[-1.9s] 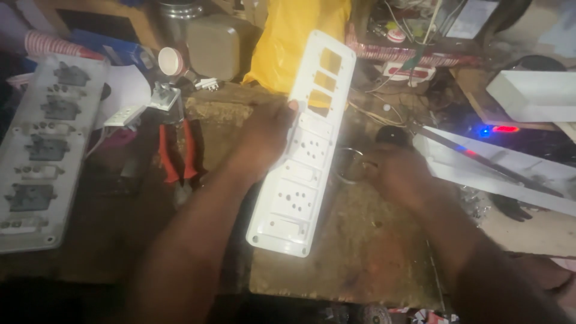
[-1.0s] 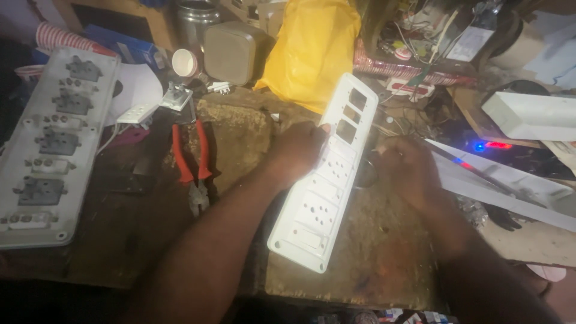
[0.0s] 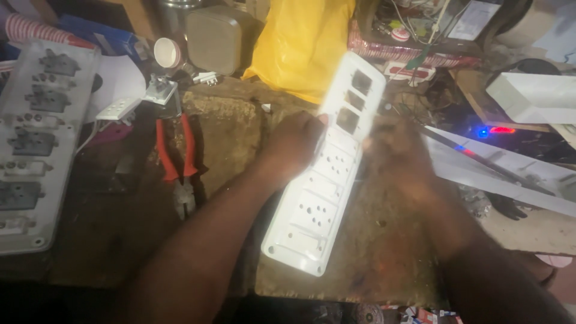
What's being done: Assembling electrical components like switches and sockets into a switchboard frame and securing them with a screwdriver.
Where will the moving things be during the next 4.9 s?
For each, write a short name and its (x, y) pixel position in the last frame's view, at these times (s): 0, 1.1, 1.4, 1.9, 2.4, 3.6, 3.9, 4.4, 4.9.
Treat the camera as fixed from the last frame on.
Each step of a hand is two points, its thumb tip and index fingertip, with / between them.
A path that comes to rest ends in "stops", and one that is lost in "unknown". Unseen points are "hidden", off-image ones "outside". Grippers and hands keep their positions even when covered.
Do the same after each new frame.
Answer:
white switchboard panel with cutouts: (327, 164) (321, 167) (329, 176) (337, 191) (334, 194) (344, 160) (357, 159) (360, 158) (364, 157)
left hand: (322, 117)/(314, 143) (319, 118)/(313, 142) (332, 128)/(321, 148) (347, 140)/(335, 166) (347, 144)/(334, 165) (347, 127)/(318, 96) (383, 207)/(366, 138) (371, 199)/(375, 139) (377, 191)/(376, 132)
right hand: (369, 144)/(377, 125) (368, 165)/(369, 158) (366, 152)/(363, 149) (357, 163)/(355, 151) (353, 161)/(359, 159) (387, 167)/(387, 122) (395, 120)/(391, 120) (395, 118)/(384, 114) (406, 114)/(389, 102)

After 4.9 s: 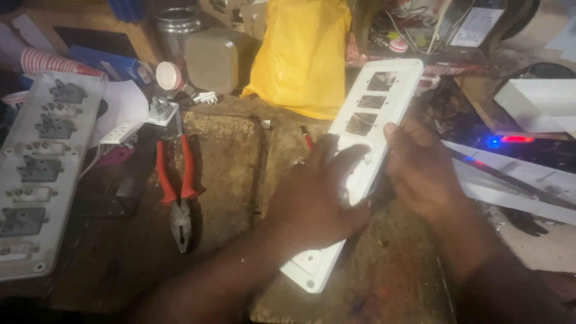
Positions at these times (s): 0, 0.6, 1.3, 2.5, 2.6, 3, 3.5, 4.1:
white switchboard panel with cutouts: (355, 173) (329, 129) (343, 140) (346, 145) (346, 147) (343, 147) (339, 140) (339, 141)
left hand: (370, 206)/(362, 146) (302, 130)/(328, 89) (328, 135)/(357, 103) (333, 137)/(355, 104) (335, 138)/(354, 106) (332, 140)/(351, 110) (328, 137)/(351, 102) (323, 134)/(348, 98)
right hand: (392, 125)/(374, 114) (368, 178)/(365, 171) (370, 140)/(368, 134) (371, 142)/(367, 140) (368, 141)/(365, 140) (367, 143)/(365, 141) (369, 145)/(364, 138) (364, 156)/(364, 132)

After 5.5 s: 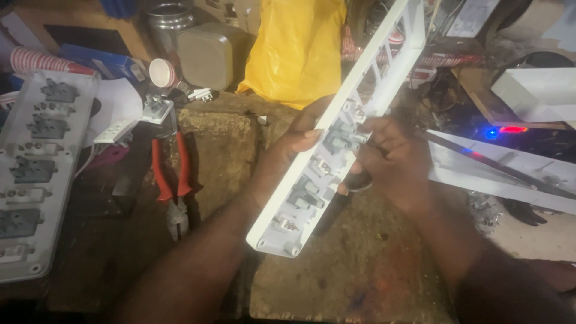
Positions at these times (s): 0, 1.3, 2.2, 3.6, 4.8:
white switchboard panel with cutouts: (337, 138) (321, 130) (346, 149) (348, 150) (339, 144)
left hand: (318, 134)/(350, 93) (315, 131)/(335, 102) (340, 152)/(357, 117) (342, 152)/(363, 124) (327, 146)/(347, 119)
right hand: (361, 149)/(360, 121) (354, 163)/(358, 151) (370, 131)/(365, 129) (371, 128)/(370, 126) (370, 136)/(368, 118)

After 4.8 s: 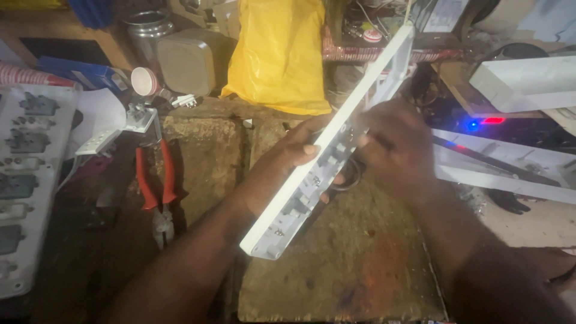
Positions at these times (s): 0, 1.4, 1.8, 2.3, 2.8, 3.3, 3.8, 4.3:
left hand: (318, 149)/(337, 121) (316, 151)/(335, 125) (316, 151)/(336, 123) (314, 155)/(332, 125) (310, 160)/(334, 126) (311, 160)/(335, 126) stops
right hand: (360, 137)/(357, 119) (361, 137)/(357, 118) (358, 139)/(356, 122) (349, 148)/(346, 126) (346, 149)/(347, 126) (347, 148)/(353, 127) (348, 147)/(353, 125) (350, 148)/(350, 131)

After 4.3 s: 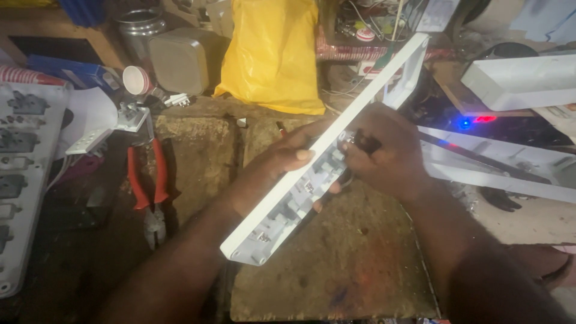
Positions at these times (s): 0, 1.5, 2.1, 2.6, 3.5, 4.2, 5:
white switchboard panel with cutouts: (328, 151) (313, 131) (306, 128) (311, 124) (332, 144) (334, 148) (328, 145)
green screwdriver: hidden hidden hidden (404, 156) (389, 136) (414, 162) (403, 172)
left hand: (310, 156)/(333, 122) (321, 146)/(325, 117) (312, 141)/(318, 119) (313, 143)/(323, 126) (340, 170)/(347, 141) (345, 169)/(345, 150) (343, 165)/(339, 154)
right hand: (346, 146)/(346, 129) (349, 151)/(345, 120) (384, 182)/(383, 165) (416, 190)/(402, 167) (367, 161)/(373, 138) (448, 214)/(451, 185) (458, 221)/(433, 186)

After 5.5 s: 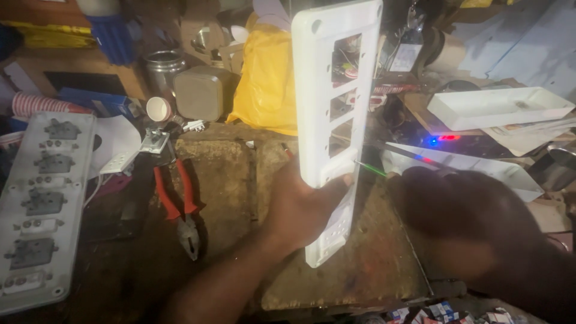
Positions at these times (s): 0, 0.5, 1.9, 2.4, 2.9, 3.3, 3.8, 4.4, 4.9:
white switchboard panel with cutouts: (333, 157) (329, 160) (320, 156) (318, 155) (317, 154) (343, 297) outside outside outside
green screwdriver: (388, 176) (390, 181) (380, 173) (379, 177) (377, 174) outside outside outside outside
left hand: (346, 179)/(342, 154) (342, 183)/(339, 163) (334, 178)/(328, 158) (333, 179)/(328, 156) (333, 179)/(330, 160) (350, 321)/(355, 287) outside outside outside
right hand: (418, 232)/(404, 190) (401, 202)/(395, 182) (390, 191)/(385, 183) (393, 197)/(393, 193) (403, 204)/(400, 187) outside outside outside outside

